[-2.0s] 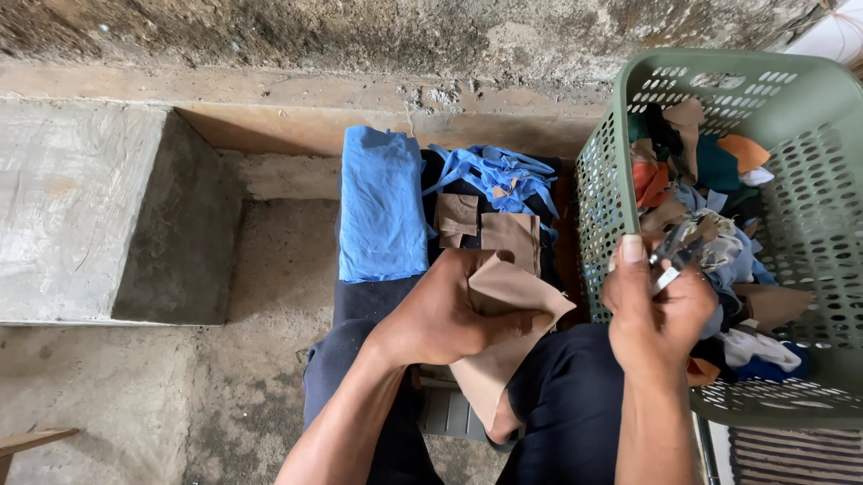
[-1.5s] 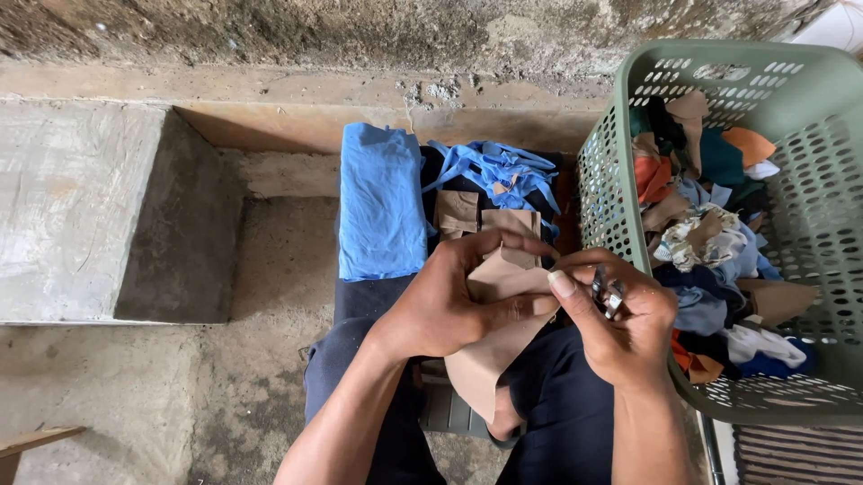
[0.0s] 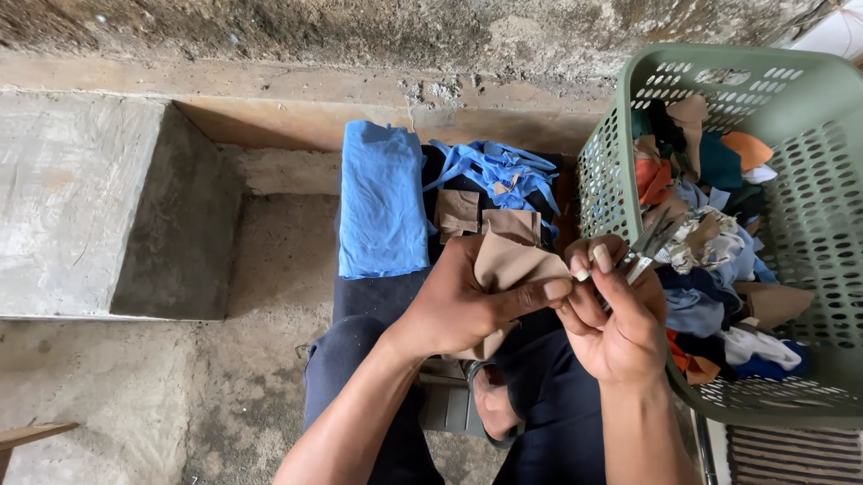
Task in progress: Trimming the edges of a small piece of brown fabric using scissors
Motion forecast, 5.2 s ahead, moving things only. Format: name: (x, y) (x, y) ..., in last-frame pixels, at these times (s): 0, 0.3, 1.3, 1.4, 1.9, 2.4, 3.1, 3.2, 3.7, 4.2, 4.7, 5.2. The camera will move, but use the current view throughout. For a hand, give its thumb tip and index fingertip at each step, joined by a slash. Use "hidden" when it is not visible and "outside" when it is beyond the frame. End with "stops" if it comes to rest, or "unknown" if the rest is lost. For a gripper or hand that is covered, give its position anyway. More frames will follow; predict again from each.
large light brown fabric piece: (510, 283) (505, 268) (480, 302) (476, 307) (470, 302) (468, 303) (475, 314) stops
small metal thread scissors: (645, 251) (648, 261) (649, 309) (662, 306) (653, 297) (597, 322) (590, 327) stops
left hand: (561, 288)/(550, 297) (510, 255)/(517, 266) (536, 305)/(554, 292) (535, 303)/(550, 312) (522, 291)/(540, 296) (538, 303)/(531, 302) (544, 318)/(539, 316) (543, 320)/(543, 310) (540, 319)/(548, 302) (545, 321)/(549, 308) (541, 325)/(548, 307) (545, 325)/(549, 315)
right hand: (602, 250)/(586, 272) (615, 255)/(609, 258) (560, 299)/(554, 290) (567, 302)/(577, 298) (578, 301)/(601, 287) (600, 331)/(608, 292) (598, 331)/(610, 310) (595, 325)/(600, 299) (595, 326)/(600, 309) (596, 325)/(600, 304) (594, 321)/(596, 301) (598, 322)/(603, 302)

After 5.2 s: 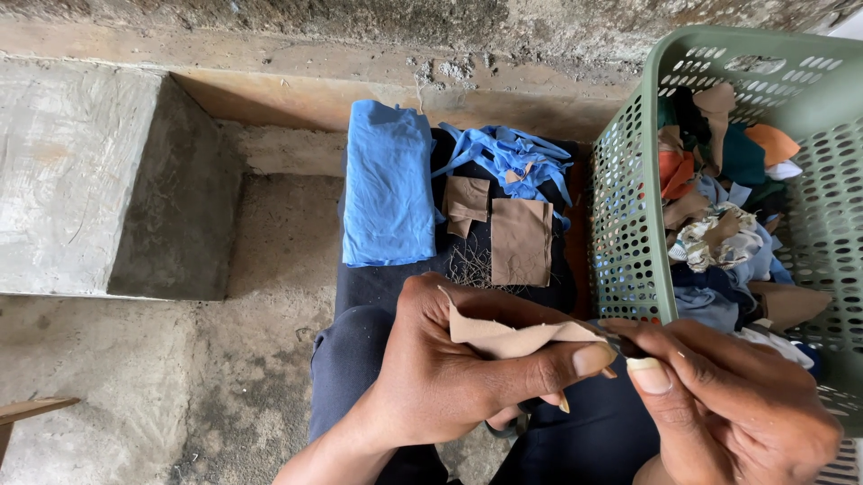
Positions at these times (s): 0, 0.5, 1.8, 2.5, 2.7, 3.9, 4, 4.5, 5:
left hand: (594, 354)/(593, 338) (595, 345)/(597, 351) (597, 354)/(597, 356) (596, 339)/(588, 362) (593, 339)/(593, 345) (598, 346)/(580, 366) (598, 352)/(587, 363) (600, 355)/(578, 384) (599, 356)/(570, 386)
right hand: (638, 341)/(643, 317) (651, 358)/(653, 314) (632, 361)/(620, 310) (636, 343)/(604, 338) (633, 340)/(602, 321) (631, 347)/(617, 313) (629, 347)/(618, 313) (627, 348)/(628, 311) (629, 350)/(612, 311)

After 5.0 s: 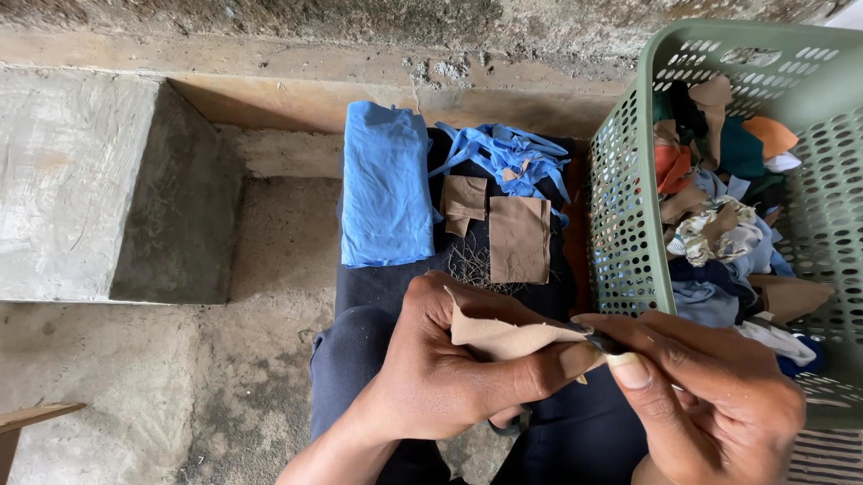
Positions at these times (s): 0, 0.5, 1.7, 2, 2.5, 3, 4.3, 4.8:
large light brown fabric piece: (511, 338) (515, 336) (518, 319) (517, 318) (512, 320) (515, 329) (530, 335) (529, 335)
small metal thread scissors: (610, 346) (606, 346) (599, 322) (599, 321) (595, 318) (610, 330) hidden hidden
left hand: (586, 351)/(557, 380) (594, 353)/(544, 392) (575, 323)/(507, 384) (571, 317)/(494, 389) (571, 321)/(497, 384) (552, 320)/(553, 357) (570, 328)/(542, 372) (567, 323)/(538, 371)
right hand: (619, 344)/(602, 306) (615, 348)/(593, 313) (611, 326)/(588, 303) (611, 328)/(590, 305) (609, 330)/(591, 303) (633, 337)/(588, 297) (616, 331)/(587, 300) (612, 329)/(580, 301)

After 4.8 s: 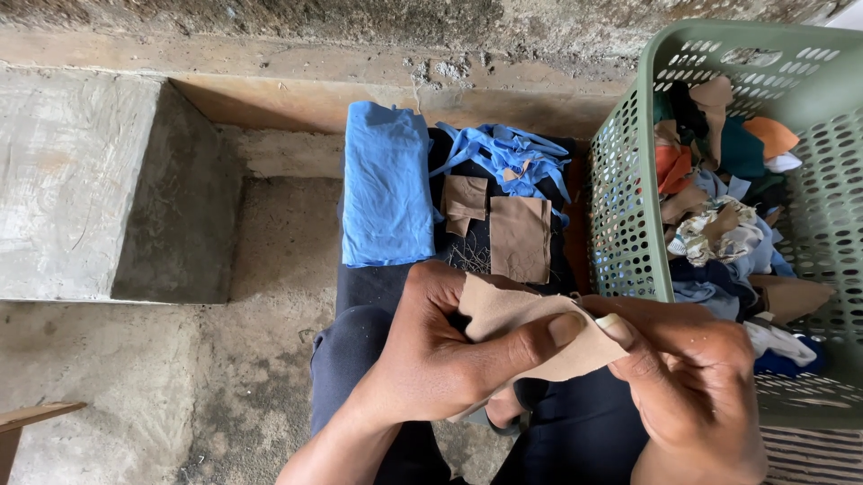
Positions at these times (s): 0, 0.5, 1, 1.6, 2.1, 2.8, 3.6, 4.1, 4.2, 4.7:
left hand: (569, 321)/(540, 368) (570, 319)/(513, 377) (571, 313)/(512, 370) (566, 309)/(504, 363) (564, 311)/(543, 358) (564, 311)/(522, 368) (568, 323)/(552, 362) (575, 325)/(556, 360) (574, 325)/(557, 360) (574, 323)/(562, 354)

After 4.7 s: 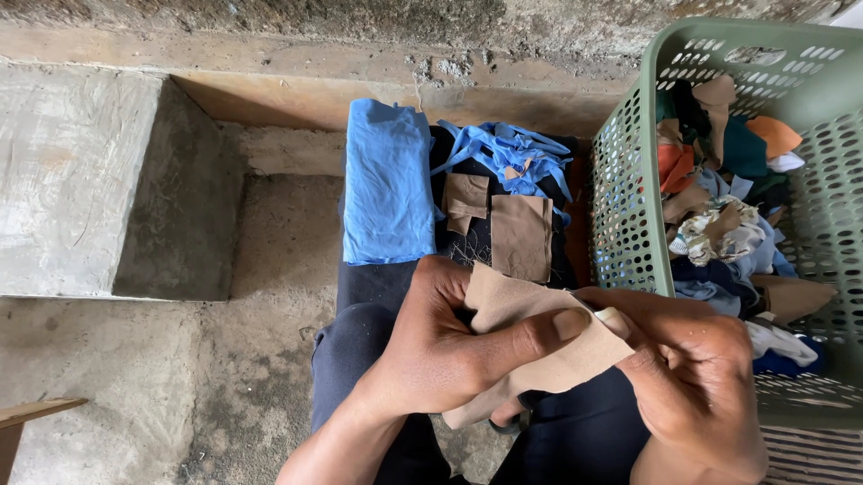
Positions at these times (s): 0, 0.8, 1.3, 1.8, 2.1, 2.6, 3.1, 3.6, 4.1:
large light brown fabric piece: (535, 335) (535, 341) (534, 340) (535, 343) (534, 346) (543, 355) (543, 358) (544, 359) (534, 331)
left hand: (577, 321)/(565, 352) (575, 319)/(537, 371) (576, 321)/(528, 368) (573, 322)/(527, 357) (571, 324)/(522, 360) (585, 336)/(547, 363) (586, 341)/(577, 352) (587, 342)/(574, 352) (572, 298)/(548, 340)
right hand: (609, 319)/(579, 294) (606, 321)/(575, 293) (603, 319)/(583, 294) (609, 322)/(574, 291) (612, 327)/(583, 290) (613, 322)/(582, 297) (610, 324)/(582, 301) (608, 319)/(578, 305) (621, 327)/(601, 287)

